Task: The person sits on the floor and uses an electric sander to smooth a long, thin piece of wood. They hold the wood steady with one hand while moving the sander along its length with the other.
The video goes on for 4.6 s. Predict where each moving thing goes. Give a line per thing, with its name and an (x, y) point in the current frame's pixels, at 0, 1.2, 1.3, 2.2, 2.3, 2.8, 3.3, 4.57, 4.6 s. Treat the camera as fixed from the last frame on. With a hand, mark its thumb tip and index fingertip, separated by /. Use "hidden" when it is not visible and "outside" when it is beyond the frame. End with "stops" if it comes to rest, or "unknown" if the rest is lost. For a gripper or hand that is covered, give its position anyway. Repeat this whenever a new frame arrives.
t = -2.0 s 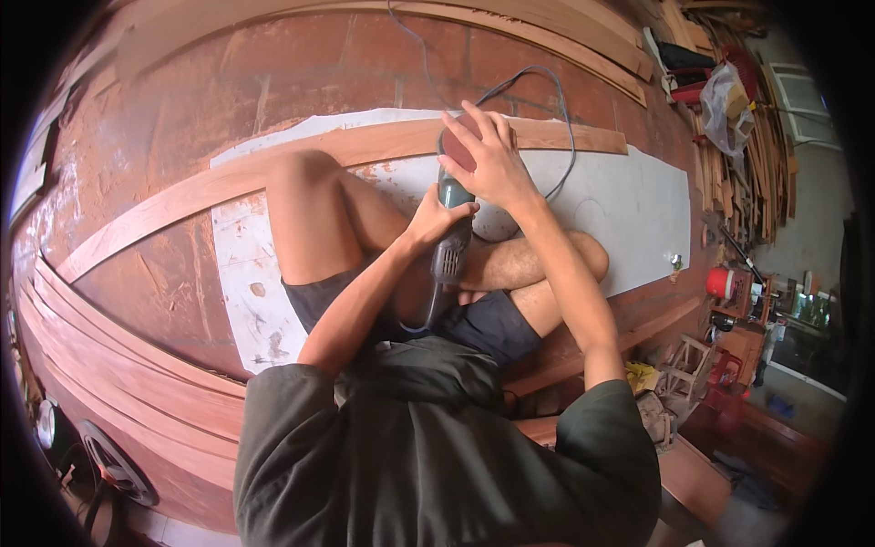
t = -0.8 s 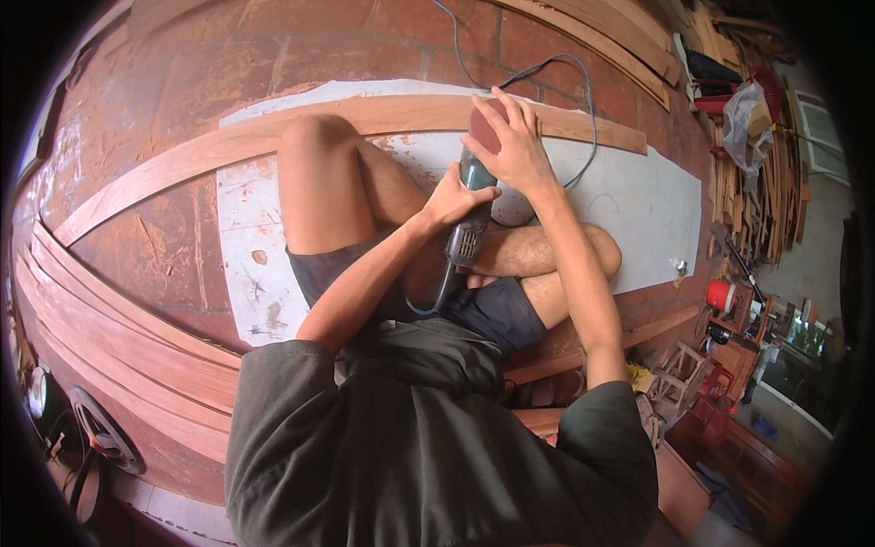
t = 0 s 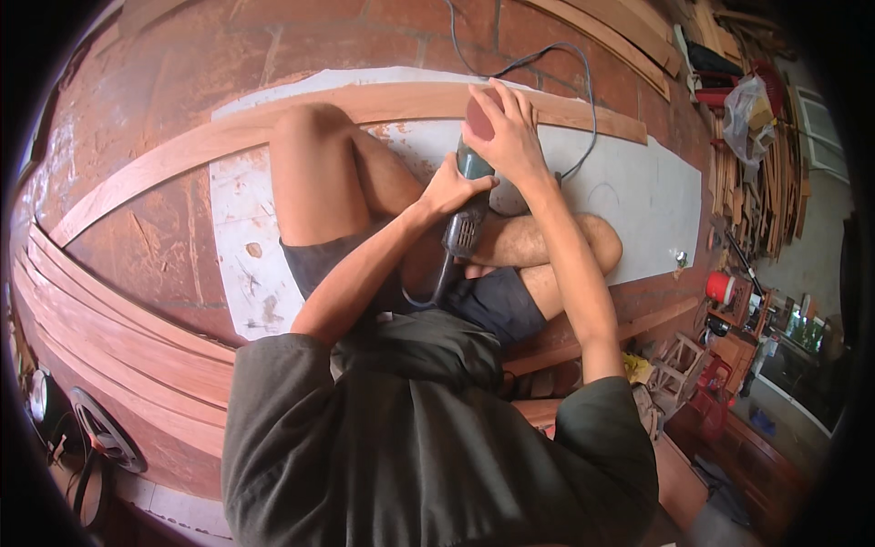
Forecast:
right hand: (466, 128)/(473, 89) (463, 121)/(471, 83) (465, 122)/(472, 83) (456, 88)/(466, 98) (466, 86)/(476, 101) (475, 84)/(482, 101) (497, 115)/(508, 130) (457, 101)/(484, 84) (451, 102)/(475, 86)

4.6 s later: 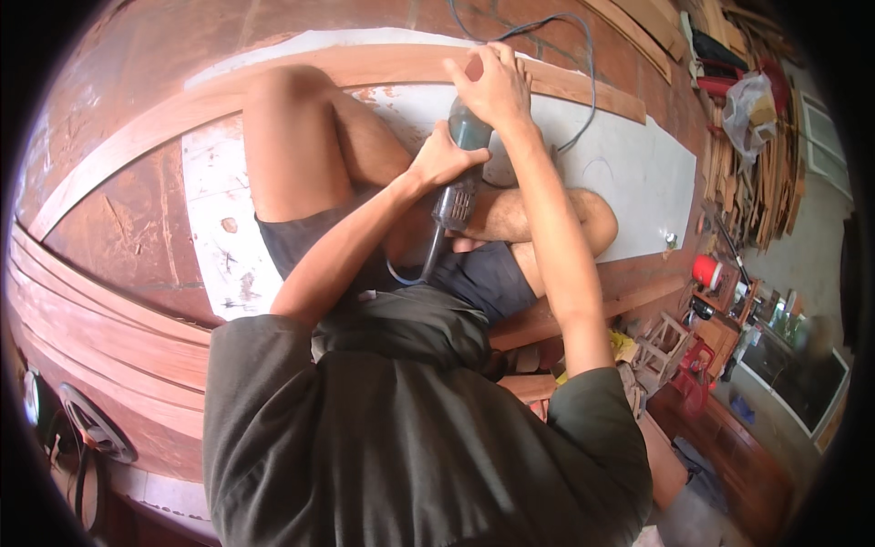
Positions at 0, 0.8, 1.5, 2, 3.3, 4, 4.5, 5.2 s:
green electric sander: (465, 157) (468, 160) (463, 158) (452, 146) (579, 173) (572, 171) (565, 169) (565, 169)
round red sanding disc: (477, 67) (492, 65) (480, 71) (472, 75) (624, 139) (616, 134) (611, 127) (606, 124)
long thin wooden plank: (325, 63) (325, 63) (325, 63) (325, 63) (371, 66) (379, 12) (319, 18) (333, 36)
left hand: (485, 155)/(455, 139) (488, 160)/(453, 138) (485, 161)/(449, 138) (476, 147)/(461, 139) (335, 99)/(335, 40) (345, 42)/(357, 1) (250, 57)/(278, 7) (244, 66)/(279, 17)
right hand: (447, 68)/(474, 53) (470, 57)/(485, 75) (481, 61)/(484, 71) (528, 71)/(533, 74) (605, 171)/(583, 152) (603, 167)/(576, 152) (597, 160)/(570, 146) (595, 162)/(568, 145)

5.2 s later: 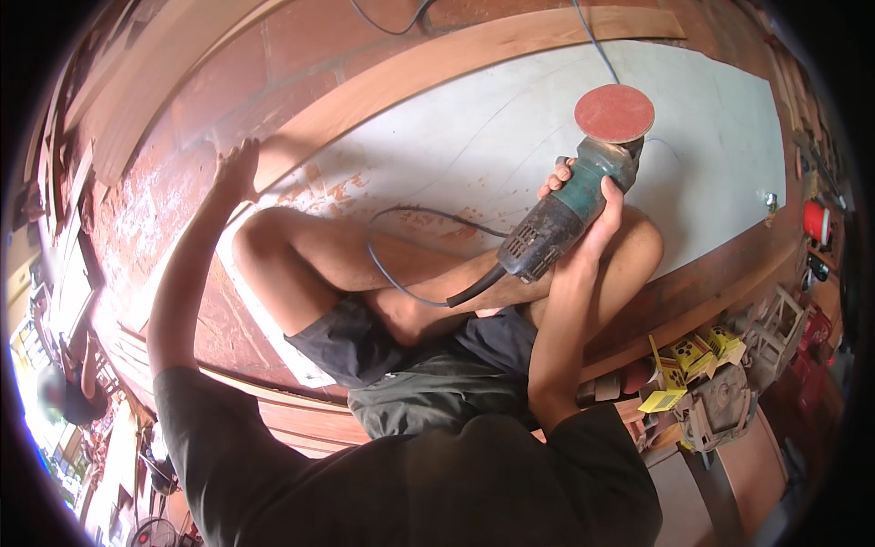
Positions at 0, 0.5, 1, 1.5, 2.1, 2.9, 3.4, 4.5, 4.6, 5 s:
green electric sander: (574, 202) (580, 201) (589, 201) (577, 175) (621, 59) (593, 57) (536, 76) (586, 60) (569, 62) (561, 69)
round red sanding disc: (614, 114) (631, 120) (634, 119) (610, 95) outside (543, 23) (477, 43) (545, 27) (523, 29) (512, 36)
long thin wooden plank: (304, 134) (322, 146) stops
left hand: (250, 191)/(253, 137) (537, 299)/(541, 212) (542, 296)/(559, 219) (525, 248)/(523, 185) (266, 197)/(241, 166) (302, 185)/(270, 152) (312, 179)/(276, 151) (294, 194)/(258, 170) stops
right hand: (611, 181)/(574, 164) (621, 187)/(574, 153) (624, 184)/(586, 159) (612, 144)/(583, 141) (592, 44)/(612, 37) (563, 50)/(597, 40) (509, 75)/(550, 50) (556, 49)/(584, 47) (538, 55)/(580, 47) (530, 64)/(577, 49)

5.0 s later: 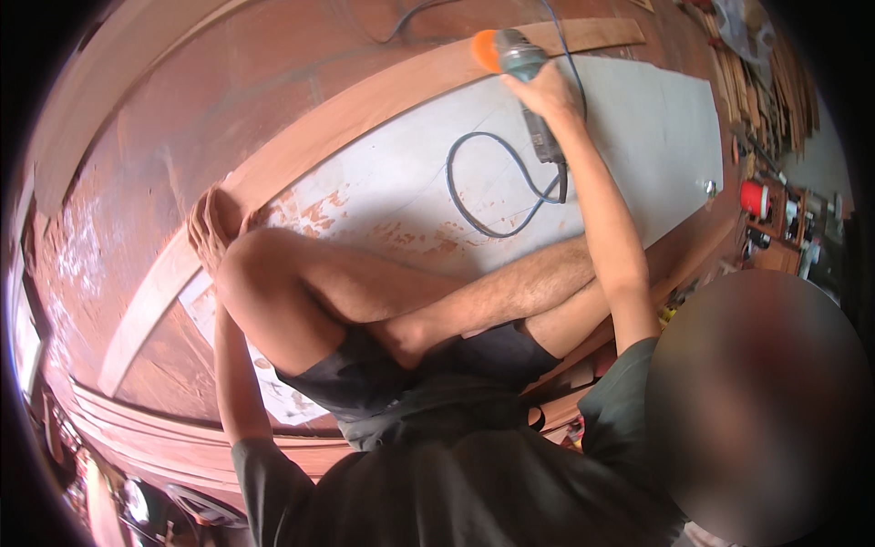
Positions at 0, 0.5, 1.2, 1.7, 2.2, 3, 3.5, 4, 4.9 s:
green electric sander: (530, 85) (481, 90) (505, 95) (470, 109) (454, 99) (449, 103) (448, 103) (487, 85) (461, 110)
round red sanding disc: (485, 51) (428, 60) (461, 67) (413, 74) (399, 68) (389, 76) (395, 76) (452, 56) (406, 83)
left hand: (253, 214)/(214, 191) (256, 205)/(216, 183) (262, 202)/(215, 181) (255, 208)/(216, 186) (254, 207)/(214, 185) (226, 221)/(194, 202) (243, 218)/(208, 201) (244, 210)/(203, 192) (233, 223)/(197, 207)
right hand: (504, 79)/(545, 65) (460, 91)/(499, 67) (477, 88)/(493, 60) (440, 109)/(490, 79) (425, 100)/(477, 74) (421, 111)/(470, 73) (425, 102)/(448, 84) (469, 81)/(509, 64) (438, 109)/(461, 90)

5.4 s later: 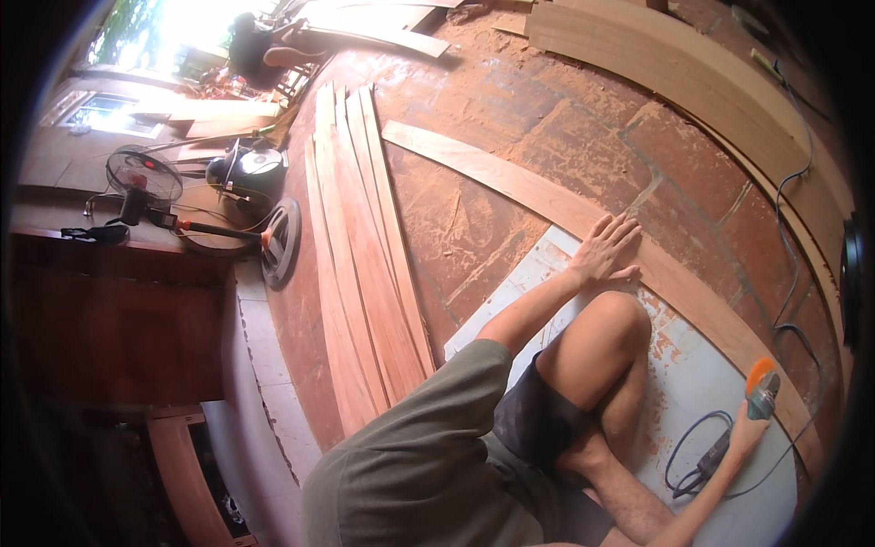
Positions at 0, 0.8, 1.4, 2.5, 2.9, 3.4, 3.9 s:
green electric sander: (748, 414) (772, 419) (772, 415) (772, 417) (749, 398) (737, 398) (755, 415)
round red sanding disc: (759, 373) (784, 384) (783, 380) (784, 380) (754, 349) (748, 350) (768, 372)
right hand: (748, 400)/(763, 419) (772, 401)/(778, 422) (772, 398)/(781, 421) (773, 398)/(780, 421) (744, 380)/(762, 385) (732, 383)/(755, 403) (754, 395)/(768, 421)

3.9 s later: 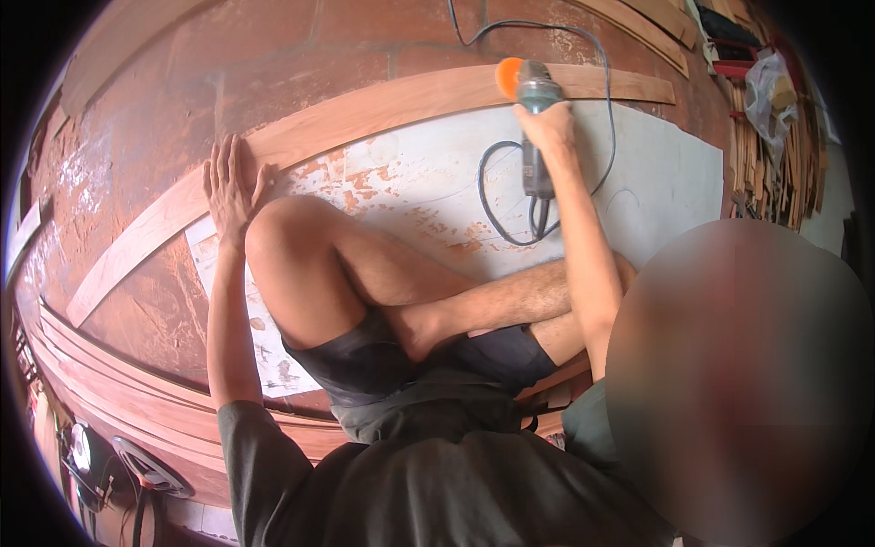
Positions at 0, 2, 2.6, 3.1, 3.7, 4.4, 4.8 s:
green electric sander: (537, 119) (526, 131) (518, 116) (524, 109) (495, 113) (532, 118) (514, 114)
round red sanding disc: (509, 79) (490, 90) (490, 82) (493, 75) (455, 79) (502, 82) (483, 79)
left hand: (262, 165)/(234, 136) (268, 163)/(239, 132) (281, 159)/(244, 129) stops
right hand: (515, 108)/(559, 109) (499, 127)/(547, 117) (492, 105)/(526, 99) (507, 101)/(539, 96) (480, 106)/(509, 95) (518, 109)/(551, 102) (504, 107)/(538, 100)

